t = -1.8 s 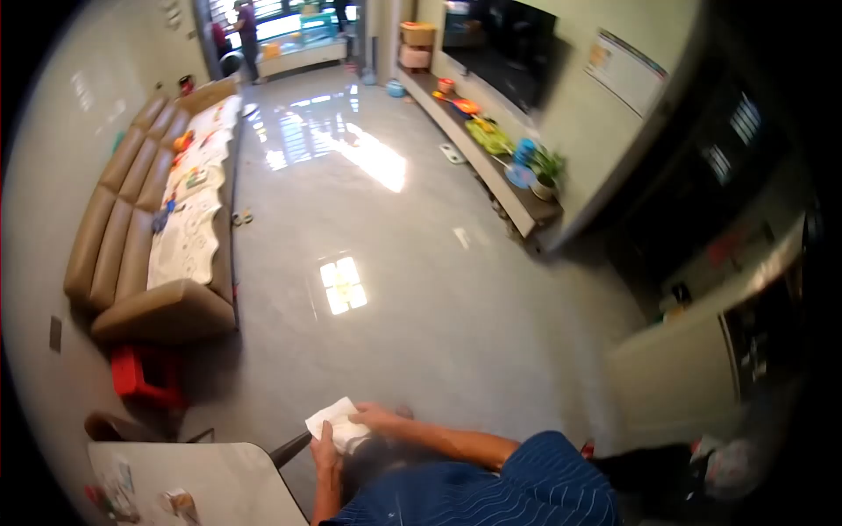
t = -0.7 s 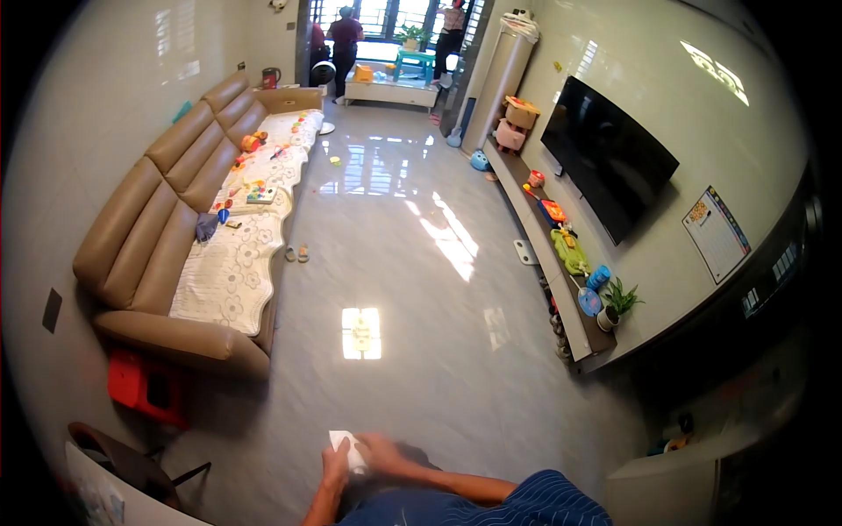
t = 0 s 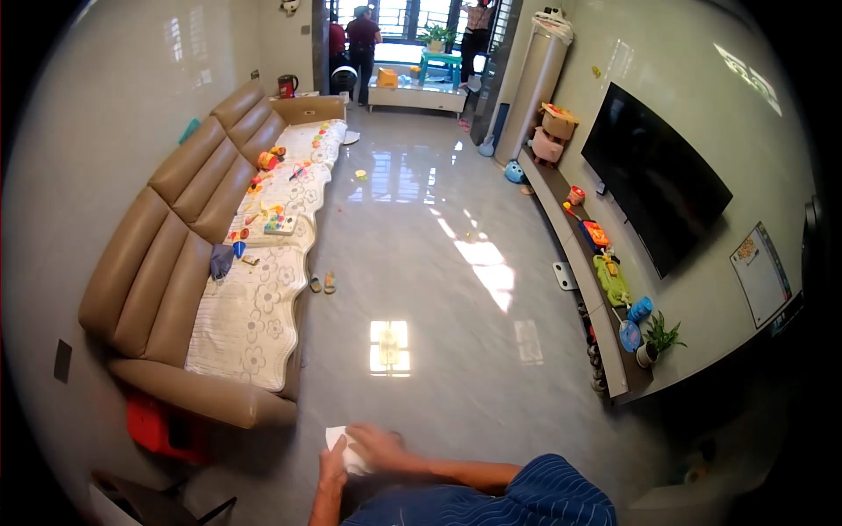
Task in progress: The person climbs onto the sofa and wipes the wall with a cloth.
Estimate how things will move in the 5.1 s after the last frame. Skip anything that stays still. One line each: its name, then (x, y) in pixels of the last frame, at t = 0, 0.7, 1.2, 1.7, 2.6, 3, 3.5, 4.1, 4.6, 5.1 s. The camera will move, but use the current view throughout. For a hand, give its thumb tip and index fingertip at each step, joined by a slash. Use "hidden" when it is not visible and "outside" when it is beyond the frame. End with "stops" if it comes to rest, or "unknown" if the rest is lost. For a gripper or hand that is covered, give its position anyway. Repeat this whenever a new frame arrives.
white cloth: (345, 447) (331, 361) (296, 331) (299, 294) (335, 232) (328, 213) (322, 203) (336, 172) (348, 170) (360, 164)
left hand: (341, 437)/(346, 437) (331, 353)/(338, 356) (298, 326)/(305, 330) (300, 292)/(304, 295) (331, 227)/(331, 230) (326, 210)/(325, 217) (320, 202)/(321, 205) (340, 167)/(338, 172) (348, 169)/(348, 172) (361, 164)/(361, 168)
right hand: (353, 444)/(349, 430) (335, 355)/(337, 344) (298, 325)/(302, 313) (300, 292)/(304, 280) (340, 223)/(339, 231) (332, 201)/(340, 207) (328, 191)/(330, 194) (344, 170)/(342, 171) (353, 168)/(351, 165) (366, 162)/(367, 157)

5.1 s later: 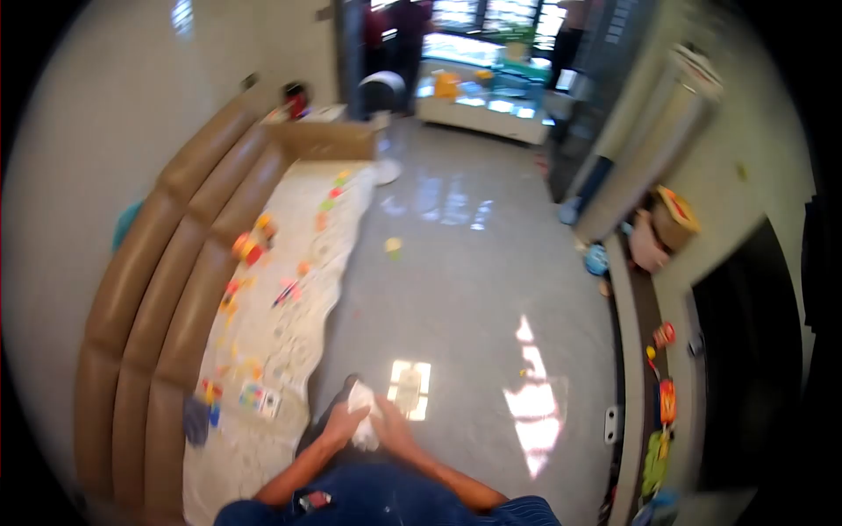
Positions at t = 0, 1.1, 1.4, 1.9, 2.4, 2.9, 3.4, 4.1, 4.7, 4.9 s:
white cloth: (363, 412) (341, 394) (337, 386) (342, 384) (342, 382) (297, 377) (309, 382) (349, 415) (355, 468) (348, 453)
left hand: (366, 410)/(366, 404) (337, 389)/(337, 380) (328, 378)/(327, 374) (336, 380)/(339, 382) (331, 373)/(336, 376) (295, 369)/(304, 374) (277, 379)/(285, 388) (322, 416)/(328, 424) (332, 489)/(342, 480) (371, 470)/(373, 465)
right hand: (373, 416)/(378, 396) (353, 387)/(352, 382) (349, 371)/(343, 377) (351, 364)/(348, 368) (355, 370)/(361, 362) (309, 395)/(295, 365) (306, 379)/(307, 378) (353, 416)/(347, 414) (355, 464)/(351, 469) (348, 451)/(347, 460)

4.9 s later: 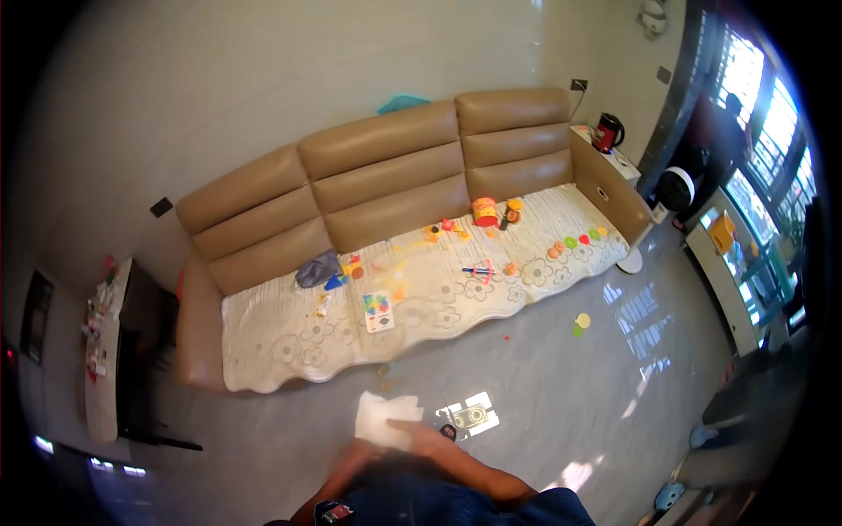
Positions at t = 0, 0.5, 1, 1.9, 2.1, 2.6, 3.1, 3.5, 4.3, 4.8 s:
white cloth: (387, 418) (413, 416) (427, 416) (435, 419) (451, 405) (521, 383) (577, 370) (598, 378) (618, 348) (615, 296)
left hand: (379, 440)/(384, 439) (438, 453)/(439, 451) (444, 436)/(448, 435) (428, 449)/(428, 456) (438, 442)/(434, 450) (501, 429)/(488, 431) (557, 368)/(540, 375) (572, 339)/(561, 354) (611, 327)/(597, 333) (599, 219)/(595, 201)
right hand: (389, 419)/(379, 420) (420, 428)/(419, 413) (436, 422)/(433, 413) (441, 421)/(439, 417) (456, 407)/(452, 403) (529, 385)/(523, 381) (583, 370)/(577, 371) (604, 376)/(600, 377) (621, 346)/(616, 348) (619, 294)/(613, 295)

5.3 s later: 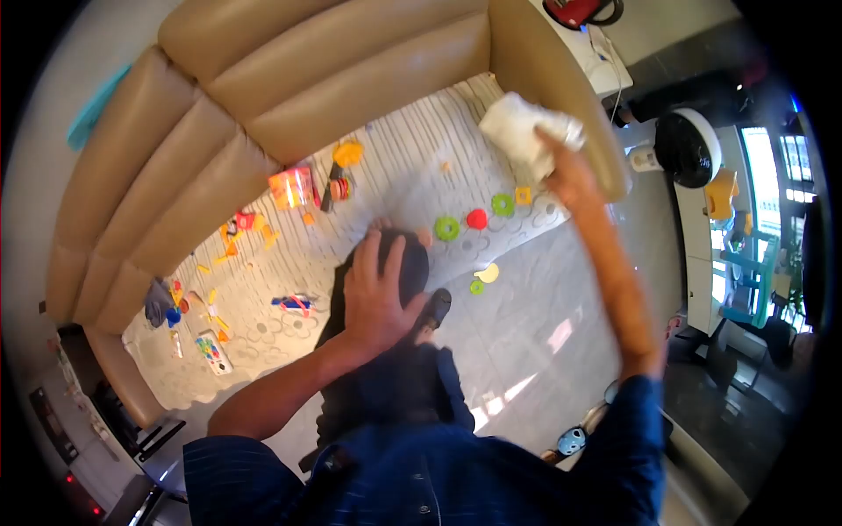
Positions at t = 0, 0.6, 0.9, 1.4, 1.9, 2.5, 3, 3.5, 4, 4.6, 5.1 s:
white cloth: (529, 131) (632, 114) outside hidden hidden hidden hidden hidden hidden hidden hidden
left hand: (422, 297)/(402, 241) (345, 113)/(323, 84) unknown
right hand: (538, 138)/(534, 137) (648, 104)/(623, 93) outside unknown

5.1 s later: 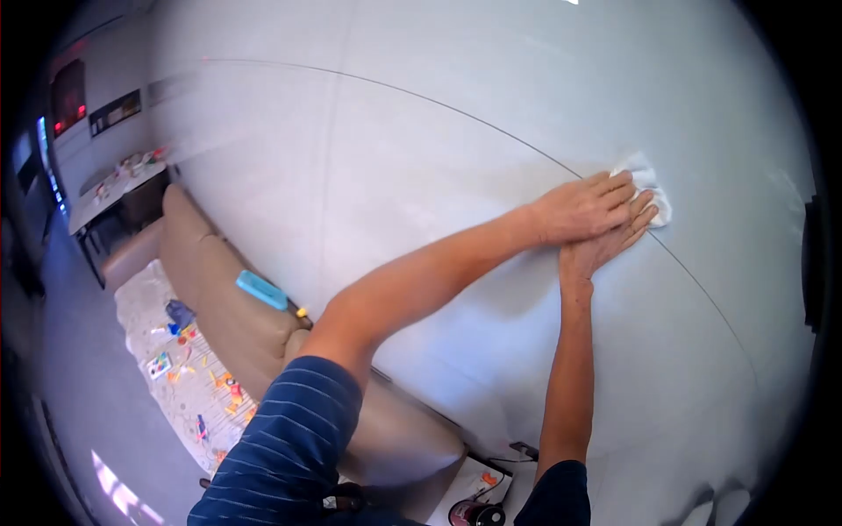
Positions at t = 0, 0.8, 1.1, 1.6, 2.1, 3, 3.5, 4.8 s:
white cloth: (641, 189) (476, 199) (612, 317) (368, 195) (377, 317) (557, 388) (447, 350) hidden
left hand: (610, 218)/(622, 205) (472, 234)/(470, 222) (593, 341)/(611, 328) (361, 231)/(363, 219) (382, 326)/(386, 321) (538, 402)/(551, 395) (439, 374)/(452, 361) unknown
right hand: (583, 189)/(609, 167) (469, 237)/(483, 205) (580, 328)/(608, 321) (370, 227)/(369, 202) (394, 336)/(381, 319) (524, 388)/(537, 382) (448, 371)/(447, 355) unknown

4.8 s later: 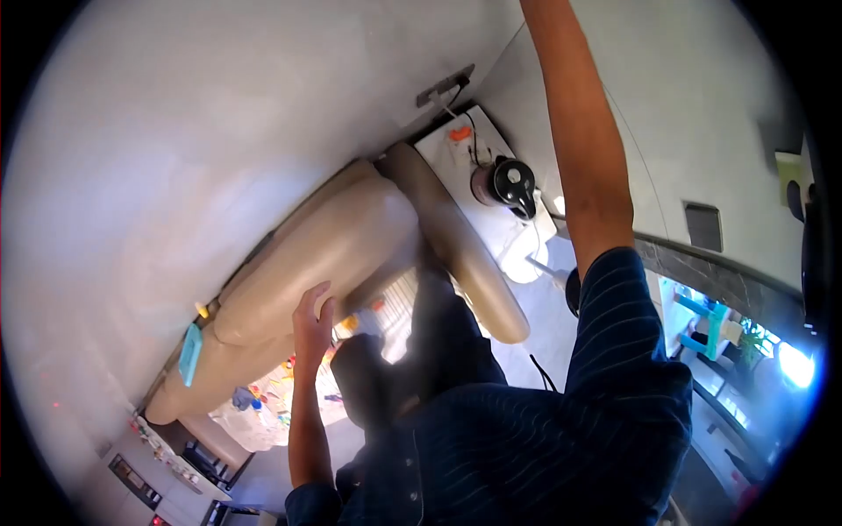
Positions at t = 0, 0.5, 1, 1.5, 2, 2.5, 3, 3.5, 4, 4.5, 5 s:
white cloth: hidden hidden hidden (82, 383) (61, 357) (64, 341) (63, 342) (59, 339) (70, 373) (71, 374) (70, 360)

